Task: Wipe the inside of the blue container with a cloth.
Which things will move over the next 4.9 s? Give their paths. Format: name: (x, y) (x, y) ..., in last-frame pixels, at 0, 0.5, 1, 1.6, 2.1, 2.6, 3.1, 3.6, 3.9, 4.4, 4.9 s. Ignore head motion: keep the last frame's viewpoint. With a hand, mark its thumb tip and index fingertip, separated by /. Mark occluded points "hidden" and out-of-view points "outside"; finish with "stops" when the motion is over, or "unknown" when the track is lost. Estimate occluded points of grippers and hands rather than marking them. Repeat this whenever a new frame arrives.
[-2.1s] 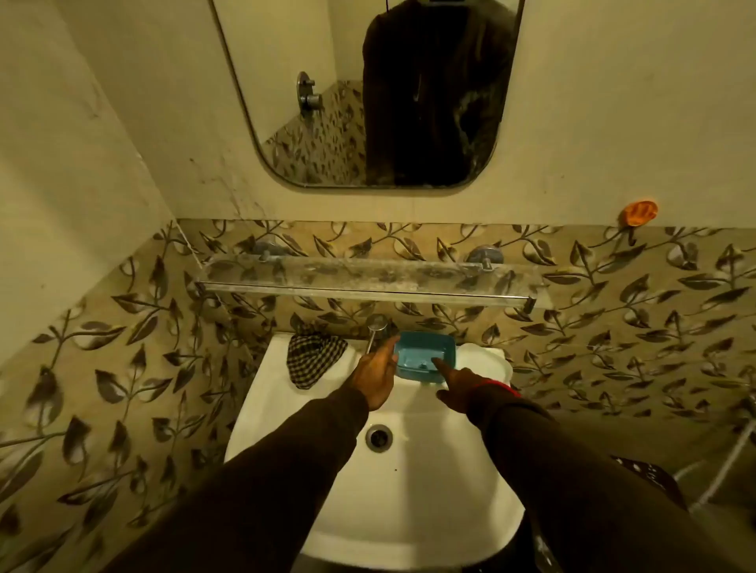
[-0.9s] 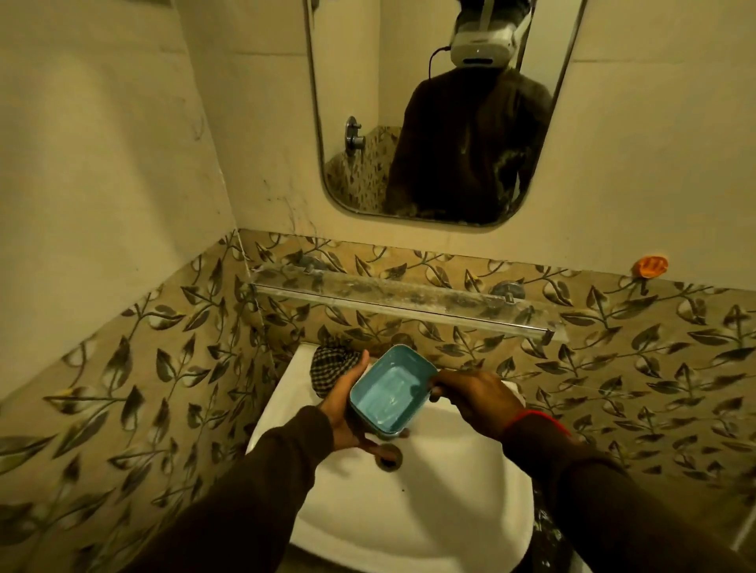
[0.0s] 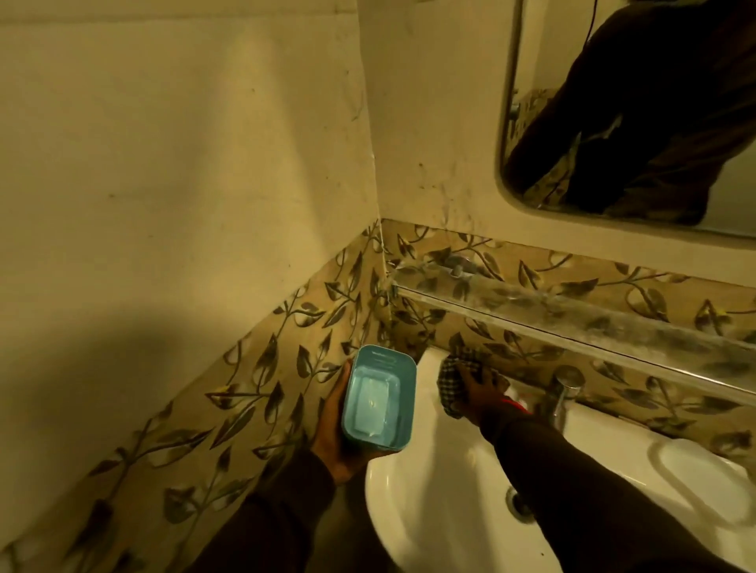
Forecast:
blue plastic container: (411, 394) (381, 385) (500, 409) (546, 377) (565, 330) (581, 356) (585, 330) (587, 309) (598, 336) (624, 323) (602, 309)
checkered cloth: (456, 380) (458, 373) (499, 345) (555, 347) (553, 342) (584, 314) (577, 352) (574, 340) (601, 360) (674, 303) (623, 356)
right hand: (450, 405)/(461, 367) (447, 382)/(448, 369) (507, 367)/(494, 336) (558, 356)/(546, 312) (567, 367)/(536, 337) (585, 335)/(584, 301) (588, 350)/(561, 326) (569, 364)/(551, 336) (596, 361)/(582, 338) (649, 329)/(642, 289) (615, 354)/(597, 332)

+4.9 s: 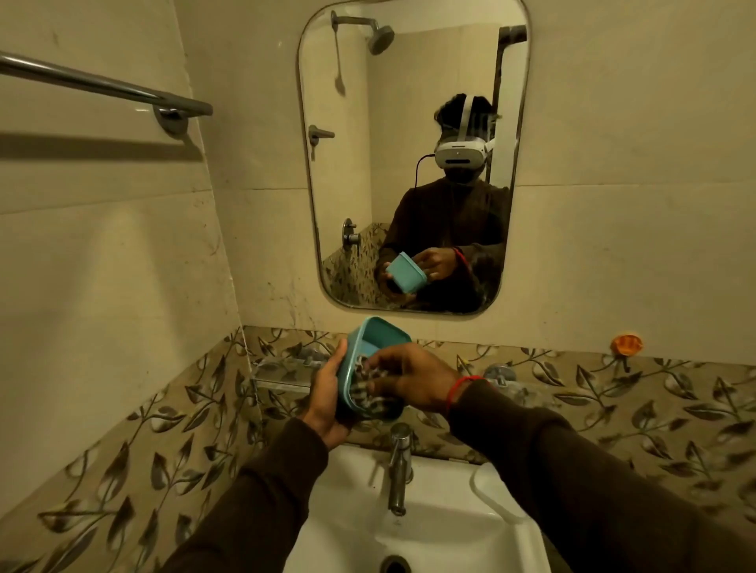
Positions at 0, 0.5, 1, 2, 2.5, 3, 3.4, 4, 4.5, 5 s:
blue plastic container: (373, 365) (369, 363) (369, 363) (381, 351) (382, 350) (377, 342) (385, 345) (387, 342) (390, 364) (395, 373)
checkered cloth: (371, 388) (359, 359) (358, 391) (378, 320) (368, 366) (372, 362) (376, 359) (380, 332) (376, 398) (377, 397)
left hand: (348, 342)/(384, 351) (340, 348)/(379, 346) (348, 333)/(383, 343) (353, 330)/(392, 333) (356, 325)/(395, 333) (353, 311)/(385, 315) (355, 320)/(392, 326) (355, 324)/(390, 326) (363, 338)/(406, 347) (372, 341)/(408, 351)
right hand: (369, 388)/(361, 378) (363, 369)/(350, 348) (372, 402)/(352, 387) (381, 312)/(382, 304) (366, 358)/(357, 344) (386, 334)/(379, 300) (384, 374)/(381, 351) (369, 355)/(365, 322) (392, 393)/(363, 381) (396, 350)/(390, 331)

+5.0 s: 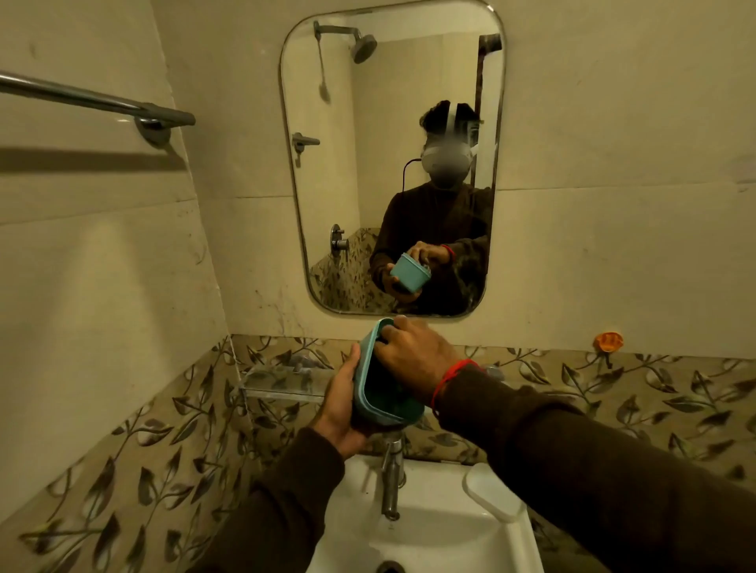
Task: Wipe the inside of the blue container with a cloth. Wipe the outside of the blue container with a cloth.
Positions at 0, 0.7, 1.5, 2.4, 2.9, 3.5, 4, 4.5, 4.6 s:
blue plastic container: (384, 377) (376, 374) (356, 353) (343, 360) (336, 354) (358, 375) (352, 364) stops
checkered cloth: (366, 402) (369, 401) (409, 396) (363, 333) (365, 370) (357, 319) (361, 367) (353, 338) (349, 338)
left hand: (359, 346)/(396, 355) (350, 347)/(381, 366) (330, 354)/(330, 339) (319, 321)/(326, 319) (321, 313)/(331, 312) (340, 315)/(352, 319) (327, 324)/(343, 327) (325, 323)/(351, 326) (322, 323)/(353, 325)
right hand: (384, 354)/(377, 335) (384, 394)/(363, 390) (413, 344)/(392, 361) (377, 351)/(361, 331) (373, 390)/(360, 371) (359, 347)/(343, 323) (356, 398)/(355, 379) (354, 333)/(355, 328) (351, 330)/(352, 328)

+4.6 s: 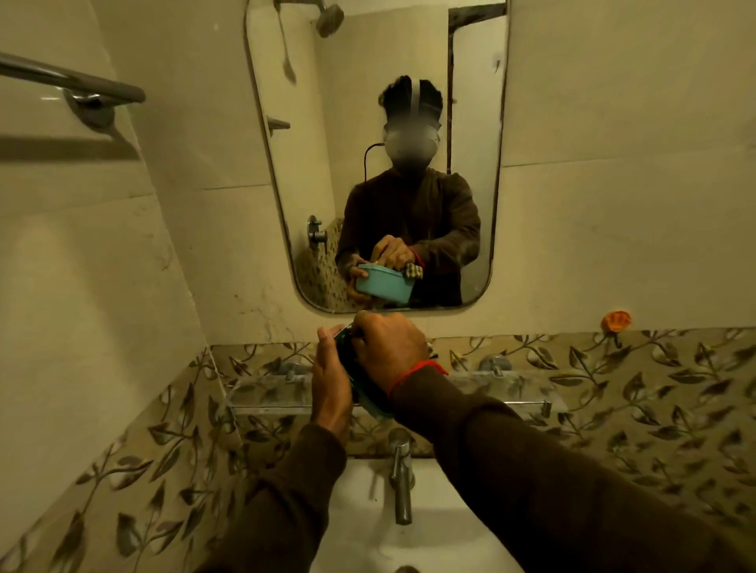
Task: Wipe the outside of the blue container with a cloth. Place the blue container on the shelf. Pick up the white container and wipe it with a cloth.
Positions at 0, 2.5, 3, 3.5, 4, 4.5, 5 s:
blue plastic container: (361, 370) (350, 365) (339, 355) (360, 371) stops
checkered cloth: (353, 343) (414, 402) (458, 387) (465, 448) (528, 481) (583, 519) (562, 485)
left hand: (321, 328)/(353, 327) (297, 344)/(319, 346) (294, 361)/(302, 354) (331, 339)/(325, 348) (384, 380)/(382, 378) (485, 477)/(477, 476) (485, 468)/(481, 468)
right hand: (354, 333)/(355, 330) (397, 366)/(386, 354) (462, 357)/(454, 336) (469, 409)/(459, 395) (543, 438)/(512, 440) (601, 483)/(573, 482) (566, 477)/(568, 461)

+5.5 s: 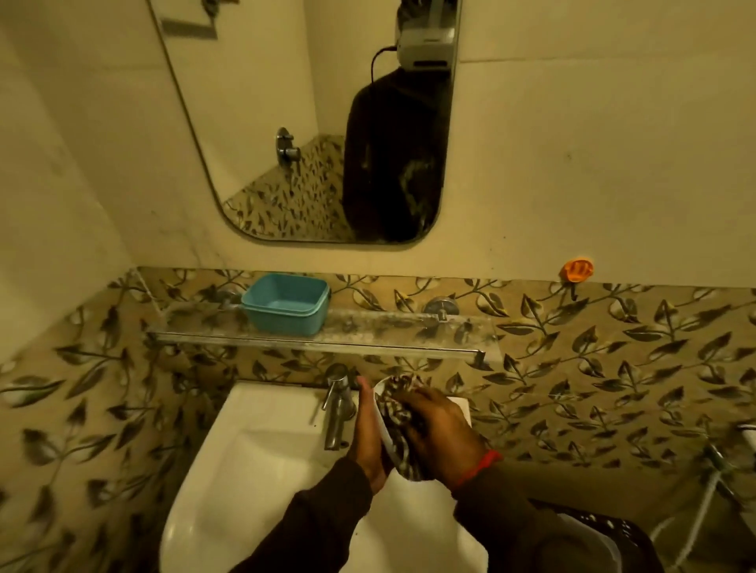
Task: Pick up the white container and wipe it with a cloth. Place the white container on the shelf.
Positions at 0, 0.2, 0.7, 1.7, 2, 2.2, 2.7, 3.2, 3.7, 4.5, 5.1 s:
checkered cloth: (403, 423) (373, 419) (334, 404) (325, 379) (319, 405) (327, 432) (307, 393) (327, 398) (321, 393) (369, 391) (414, 362)
shallow white container: (390, 428) (366, 433) (334, 435) (315, 392) (310, 358) (311, 365) (306, 397) (313, 401) (312, 338) (312, 319) (376, 310)
left hand: (368, 375)/(413, 388) (350, 372)/(399, 385) (319, 355)/(376, 370) (299, 319)/(362, 332) (279, 313)/(340, 326) (278, 323)/(338, 329) (285, 337)/(349, 344) (286, 325)/(356, 338) (272, 292)/(334, 297) (254, 312)/(278, 295) (348, 303)/(349, 303)
right hand: (398, 421)/(389, 390) (373, 406)/(366, 375) (333, 402)/(331, 367) (335, 387)/(329, 344) (313, 425)/(316, 382) (321, 399)/(321, 397) (298, 371)/(284, 348) (328, 384)/(309, 357) (314, 404)/(316, 353) (340, 331)/(361, 333) (394, 323)/(413, 326)

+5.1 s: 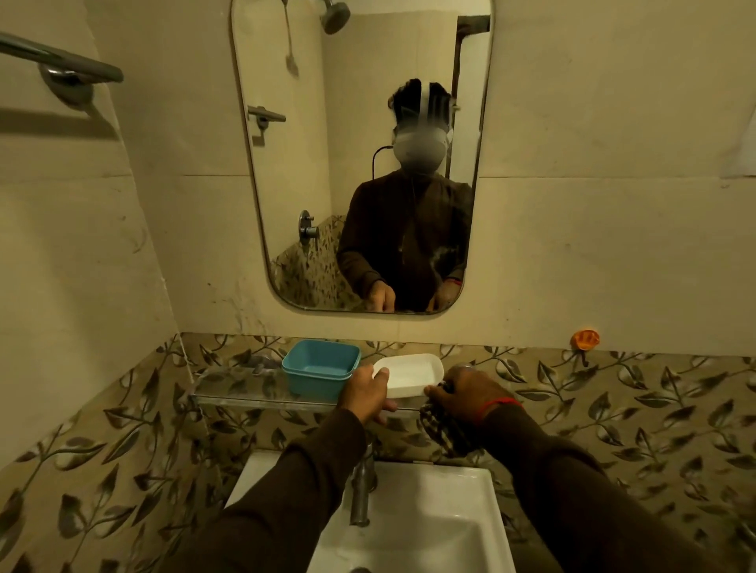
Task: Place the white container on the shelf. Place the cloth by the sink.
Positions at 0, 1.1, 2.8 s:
checkered cloth: (446, 425) (454, 493) (287, 470)
left hand: (384, 367)/(382, 368) (424, 488)/(414, 474) (244, 481)/(241, 474)
right hand: (427, 387)/(443, 390) (453, 461)/(455, 463) (310, 477)/(309, 472)

